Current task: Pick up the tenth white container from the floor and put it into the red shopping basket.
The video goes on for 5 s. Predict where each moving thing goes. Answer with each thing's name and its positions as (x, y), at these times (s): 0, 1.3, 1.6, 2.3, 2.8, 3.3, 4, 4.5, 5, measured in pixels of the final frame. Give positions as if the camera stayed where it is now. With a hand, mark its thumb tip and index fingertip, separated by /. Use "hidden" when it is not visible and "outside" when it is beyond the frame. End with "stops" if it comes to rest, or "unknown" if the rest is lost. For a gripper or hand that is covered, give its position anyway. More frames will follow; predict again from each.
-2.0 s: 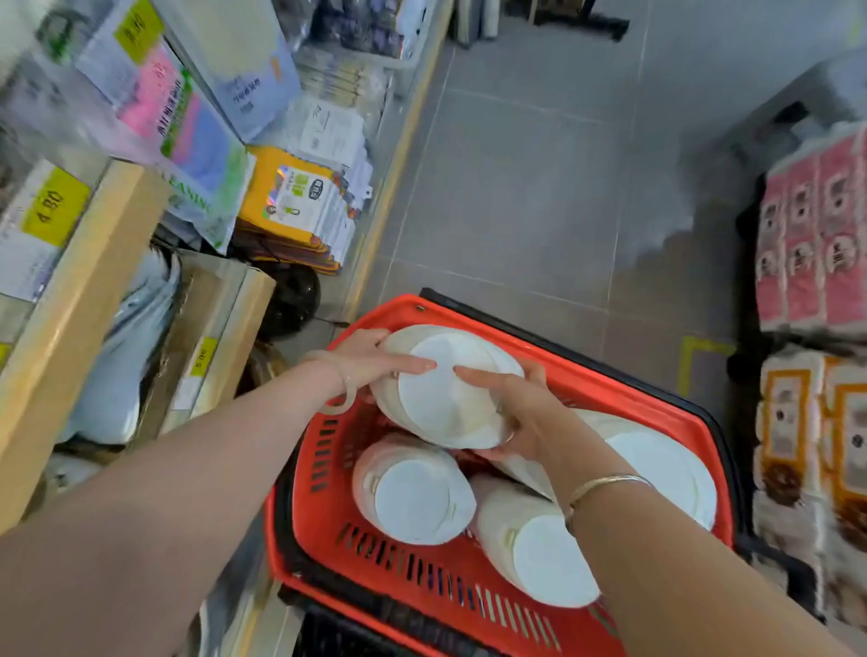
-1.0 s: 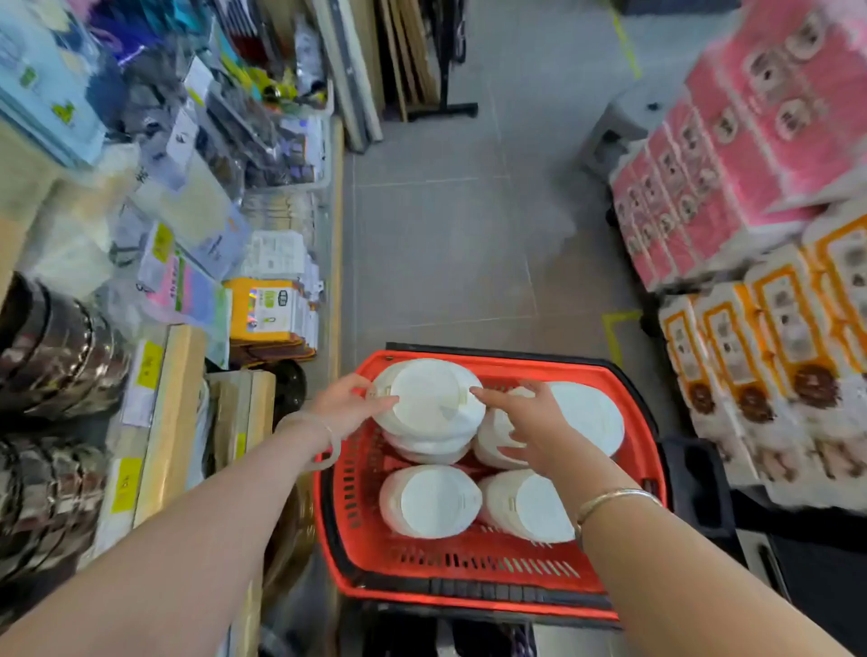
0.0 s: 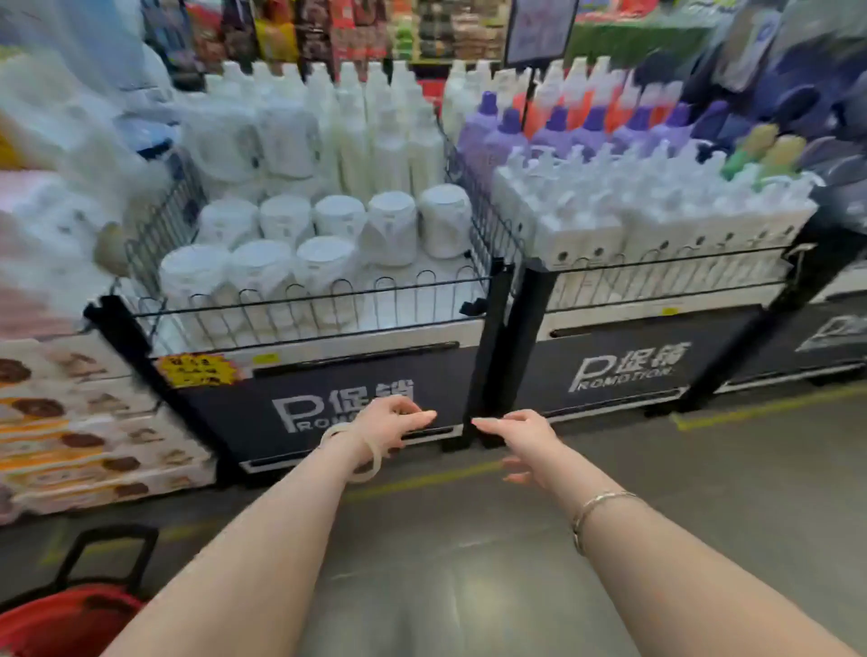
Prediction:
left hand: (436, 408)/(427, 413) outside outside outside outside outside outside outside outside
right hand: (469, 418)/(497, 417) outside outside outside outside outside outside outside outside

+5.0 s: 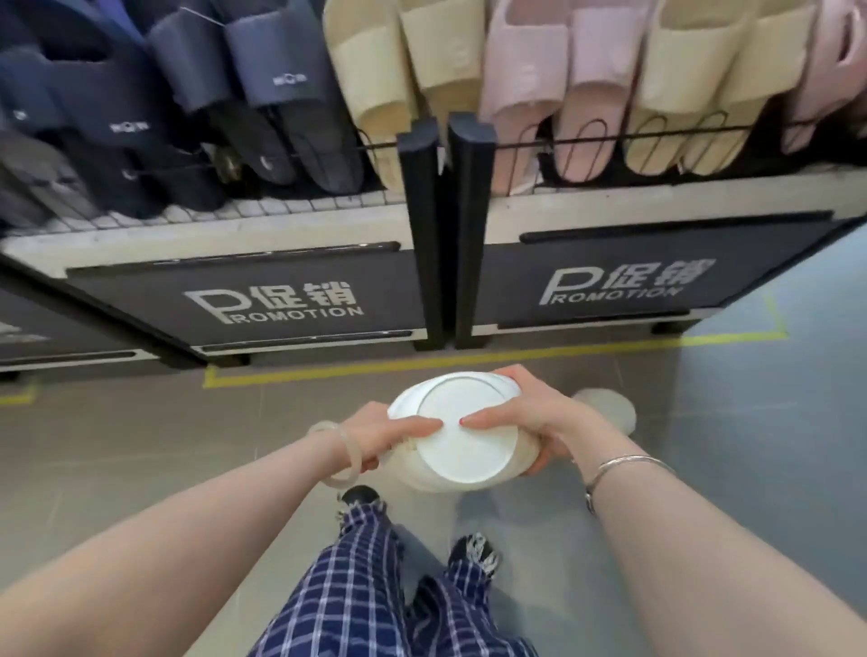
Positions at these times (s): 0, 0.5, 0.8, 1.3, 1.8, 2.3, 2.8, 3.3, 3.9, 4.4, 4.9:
white lidded plastic container: (461, 432) (60, 474) outside outside outside outside outside outside outside outside outside
left hand: (446, 420)/(421, 440) outside outside outside outside outside outside outside outside outside outside
right hand: (458, 425)/(476, 384) outside outside outside outside outside outside outside outside outside outside

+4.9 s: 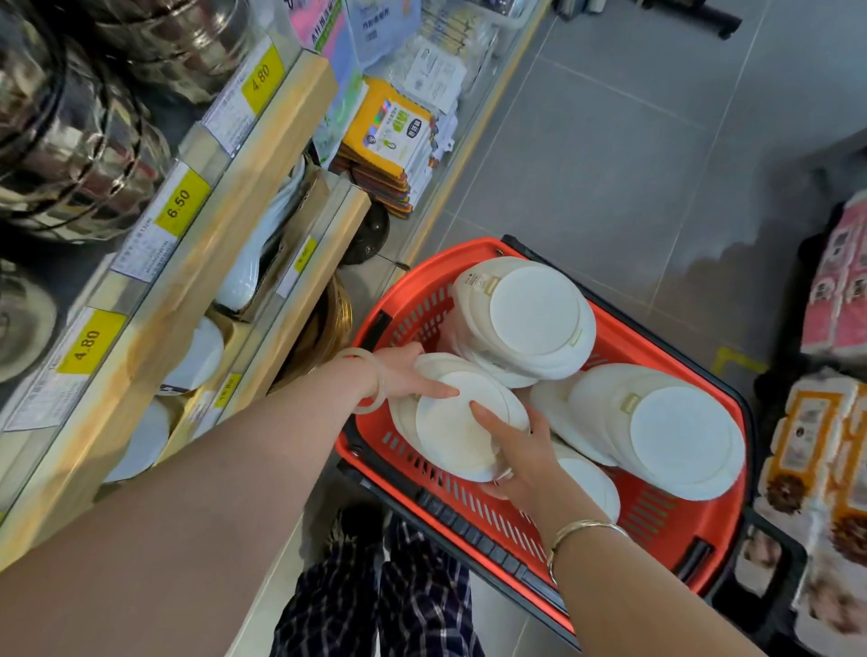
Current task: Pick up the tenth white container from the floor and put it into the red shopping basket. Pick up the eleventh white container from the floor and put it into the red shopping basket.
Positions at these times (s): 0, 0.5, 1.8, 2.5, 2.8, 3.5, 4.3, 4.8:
left hand: (458, 391)/(427, 369) (443, 403)/(408, 353) unknown
right hand: (469, 404)/(507, 399) (485, 432)/(533, 405) unknown

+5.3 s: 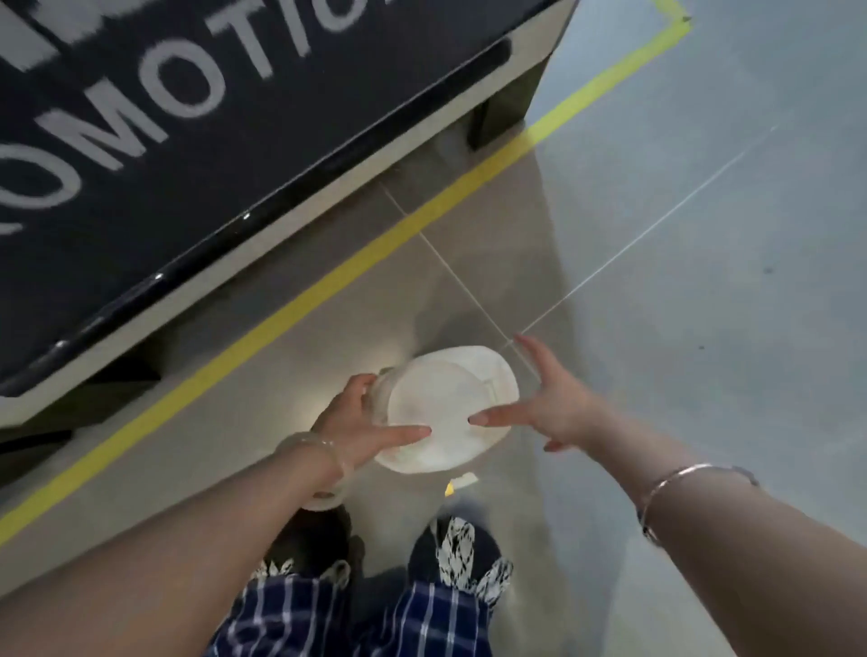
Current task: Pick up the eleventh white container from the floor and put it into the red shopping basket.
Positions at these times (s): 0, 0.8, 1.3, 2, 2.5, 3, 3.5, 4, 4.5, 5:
white lidded plastic container: (442, 409) (388, 573) hidden hidden hidden hidden hidden hidden hidden hidden
left hand: (429, 433)/(388, 386) (339, 640)/(321, 594) unknown
right hand: (468, 419)/(509, 332) (363, 606)/(420, 473) unknown

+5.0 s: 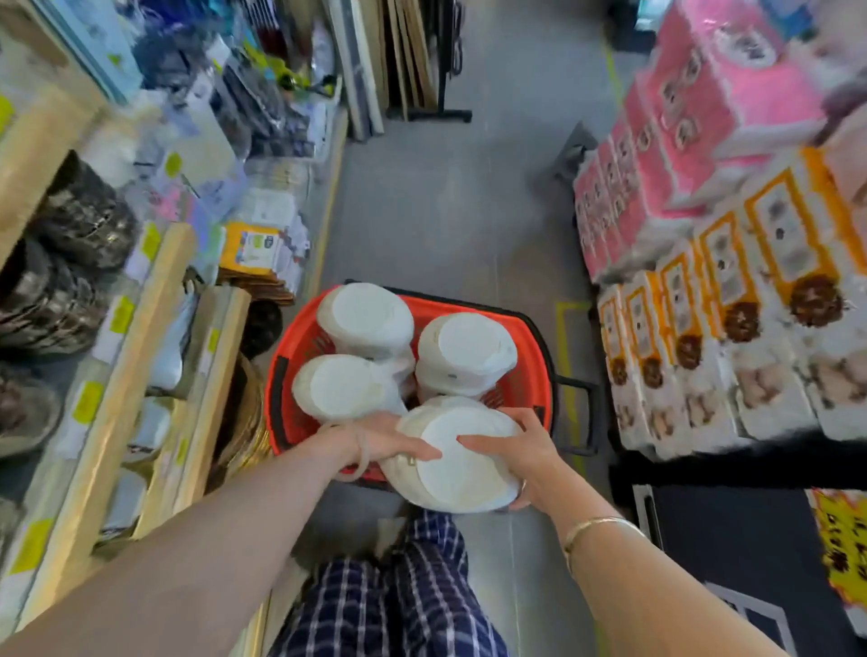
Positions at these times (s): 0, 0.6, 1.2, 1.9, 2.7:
white lidded plastic container: (452, 455) (475, 411) (469, 406) (459, 406) (459, 408)
left hand: (444, 452)/(432, 442) (475, 406)/(455, 401) (461, 399)/(445, 393) (452, 394)/(433, 382) (446, 394)/(424, 372)
right hand: (455, 435)/(491, 411) (476, 396)/(501, 384) (466, 383)/(493, 380) (454, 383)/(487, 387) (467, 397)/(501, 388)

